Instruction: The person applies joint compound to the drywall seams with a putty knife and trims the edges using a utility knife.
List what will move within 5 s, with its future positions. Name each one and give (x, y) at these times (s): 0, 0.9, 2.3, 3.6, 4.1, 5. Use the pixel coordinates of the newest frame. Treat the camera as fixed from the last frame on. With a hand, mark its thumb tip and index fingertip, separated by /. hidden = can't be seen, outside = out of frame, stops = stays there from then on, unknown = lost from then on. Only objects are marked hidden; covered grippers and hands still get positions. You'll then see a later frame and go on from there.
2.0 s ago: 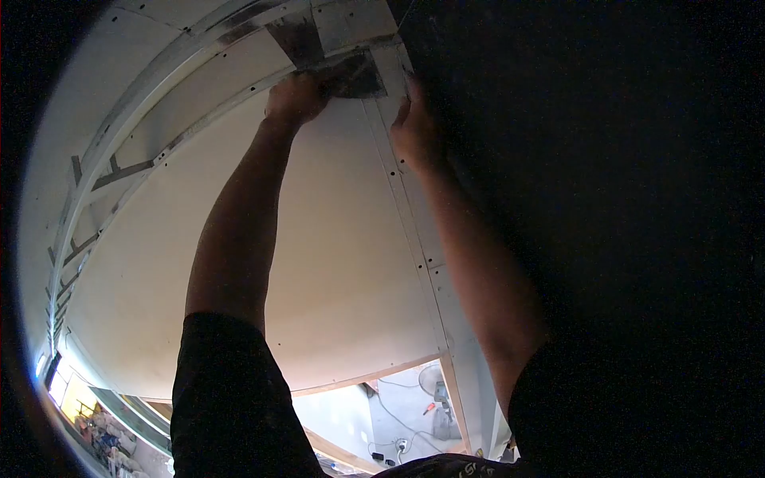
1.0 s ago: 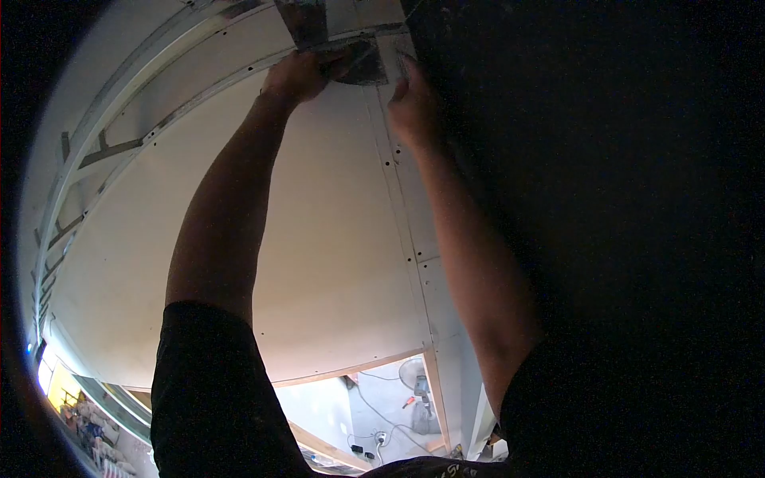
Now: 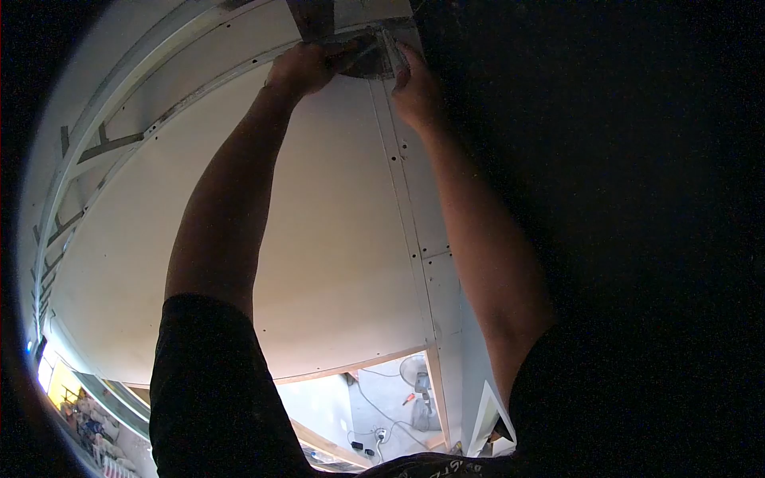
wide metal putty knife with dark handle: (353, 57) (351, 56) (358, 78) (359, 105) (368, 110) (372, 114)
slim silver utility knife: (397, 59) (391, 57) (412, 97) (415, 95) (411, 102) (422, 109)
left hand: (350, 58)/(344, 50) (343, 63)/(334, 52) (341, 65)/(333, 63) (354, 110)/(353, 93) (359, 116)/(358, 101) (365, 114)/(353, 113)
right hand: (398, 66)/(402, 43) (395, 62)/(394, 39) (413, 111)/(407, 86) (426, 124)/(422, 87) (417, 122)/(415, 86) (427, 133)/(420, 90)

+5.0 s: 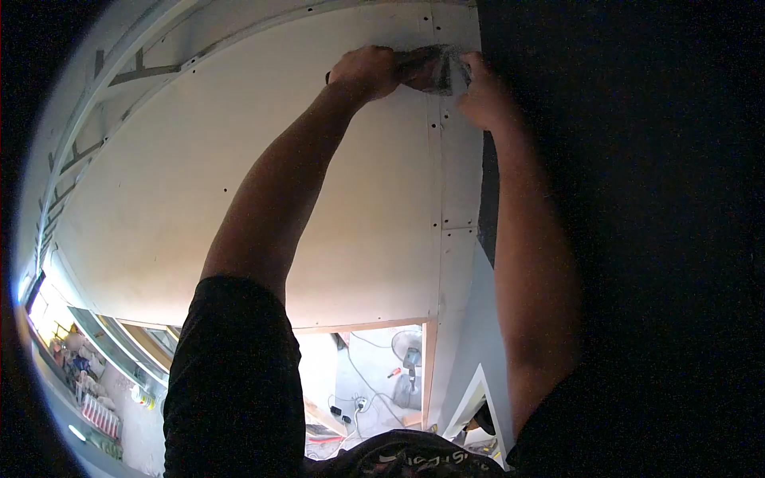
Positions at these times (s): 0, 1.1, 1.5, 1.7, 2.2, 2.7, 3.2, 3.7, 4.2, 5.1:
wide metal putty knife with dark handle: (415, 68) (415, 67) (417, 81) (418, 84) (419, 80) (411, 133) (419, 122) (421, 123) (418, 123) (421, 129)
slim silver utility knife: (466, 72) (465, 68) (462, 100) (458, 107) (465, 114) (466, 119) (466, 121) (467, 123) (466, 124) (466, 175)
left hand: (408, 66)/(396, 65) (400, 69)/(393, 58) (403, 68)/(404, 53) (403, 71)/(403, 54) (412, 70)/(409, 55) (399, 136)/(403, 121) (405, 129)/(403, 116) (413, 130)/(406, 114) (398, 126)/(394, 119) (408, 126)/(403, 116)
right hand: (467, 95)/(466, 54) (462, 84)/(465, 52) (471, 122)/(472, 89) (466, 134)/(466, 102) (469, 138)/(470, 104) (464, 142)/(467, 107) (464, 143)/(463, 108) (463, 148)/(463, 112) (461, 145)/(465, 113) (464, 196)/(465, 167)

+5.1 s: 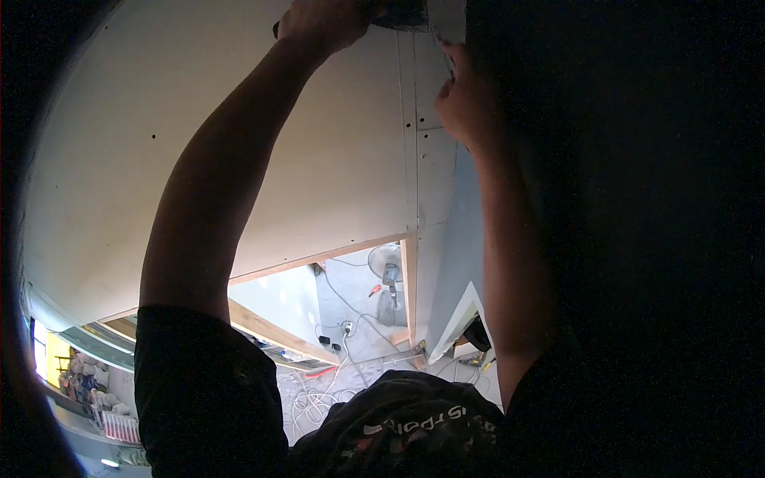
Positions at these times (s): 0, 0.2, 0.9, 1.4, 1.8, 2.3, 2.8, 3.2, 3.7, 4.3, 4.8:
wide metal putty knife with dark handle: (390, 11) (390, 10) (390, 58) (401, 55) (395, 61) (392, 60) (392, 59) (390, 57) (394, 61) (392, 56) (392, 54)
slim silver utility knife: (449, 62) (453, 66) (455, 60) (451, 60) (451, 65) (451, 65) (449, 64) (446, 66) (448, 107) stops
left hand: (373, 7)/outside (379, 9)/outside (377, 68)/(377, 50) (385, 62)/(400, 37) (390, 72)/(381, 51) (386, 63)/(388, 49) (386, 62)/(373, 51) (372, 63)/(364, 53) (376, 65)/(371, 54) (380, 61)/(385, 45) (379, 59)/(391, 39)
right hand: (448, 86)/(448, 54) (452, 88)/(452, 53) (454, 88)/(457, 46) (450, 87)/(450, 54) (449, 91)/(448, 53) (448, 88)/(452, 52) (446, 88)/(448, 56) (446, 92)/(450, 55) (448, 140)/(446, 105) (457, 133)/(453, 102) (449, 135)/(447, 99)

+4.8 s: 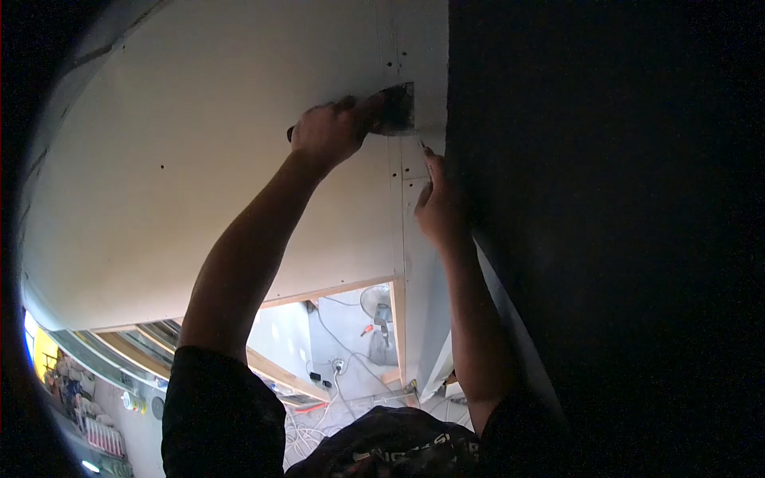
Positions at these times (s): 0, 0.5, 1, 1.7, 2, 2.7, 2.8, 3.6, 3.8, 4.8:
wide metal putty knife with dark handle: (378, 114) (376, 173) (385, 165) (380, 164) stops
left hand: (366, 119)/(377, 99) (371, 181)/(374, 163) (377, 172)/(382, 154) (375, 170)/(383, 151) (376, 169)/(382, 151) (376, 168)/(383, 151) (376, 168)/(383, 152) (378, 170)/(372, 160) (379, 171)/(373, 159) (373, 167)/(380, 150)

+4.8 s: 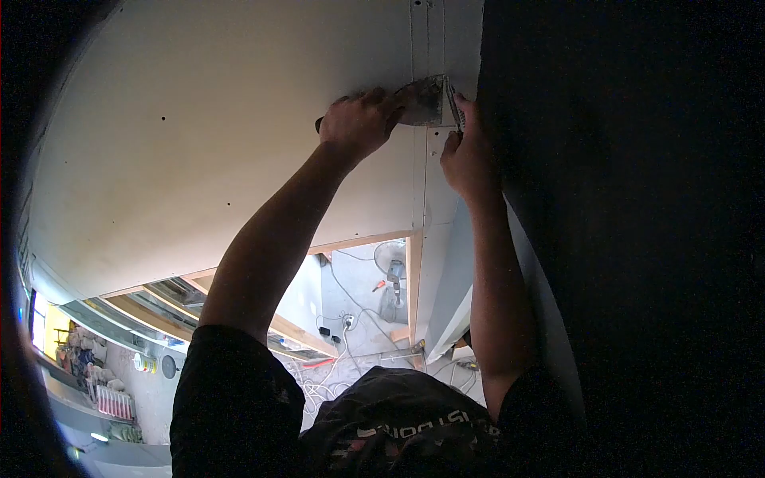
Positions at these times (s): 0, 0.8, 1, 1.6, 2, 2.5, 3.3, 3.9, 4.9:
wide metal putty knife with dark handle: (406, 104) (409, 103) (410, 103) (408, 103) (410, 103) (409, 104) (411, 108) (414, 113) (362, 333)
slim silver utility knife: (455, 109) (457, 108) (456, 108) (456, 109) (458, 109) (455, 111) (453, 153) (470, 189) (431, 320)
left hand: (400, 111)/(409, 92) (404, 108)/(404, 98) (403, 109)/(403, 99) (398, 110)/(404, 94) (406, 109)/(416, 88) (396, 107)/(406, 90) (402, 114)/(402, 102) (402, 123)/(409, 99) (362, 339)/(351, 341)

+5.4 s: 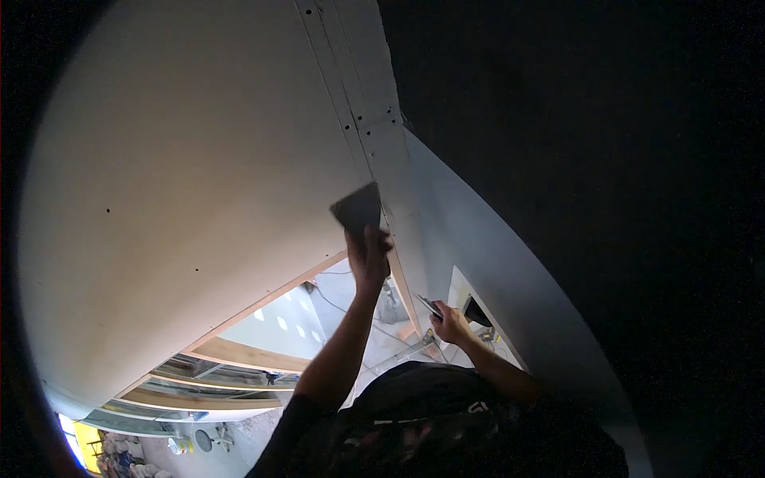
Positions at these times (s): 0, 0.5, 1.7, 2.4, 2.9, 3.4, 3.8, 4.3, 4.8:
wide metal putty knife with dark handle: (360, 220) (387, 163) (386, 161) (382, 159) (376, 154) stops
slim silver utility knife: (433, 308) (466, 323) (438, 219) (400, 153) (390, 149) (391, 153) (386, 150) (393, 144) (379, 149)
left hand: (368, 226)/(367, 221) (385, 163)/(396, 170) (390, 163)/(397, 169) (408, 182)/(406, 152) (390, 162)/(385, 148) (406, 164)/(396, 167) (400, 165)/(395, 159) (409, 175)/(402, 166) (408, 185)/(399, 175)
right hand: (433, 317)/(433, 305) (465, 332)/(469, 321) (435, 237)/(442, 214) (391, 166)/(411, 146) (371, 167)/(389, 150) (370, 162)/(382, 152) (367, 153)/(372, 150) (375, 158)/(395, 139) (359, 169)/(377, 148)

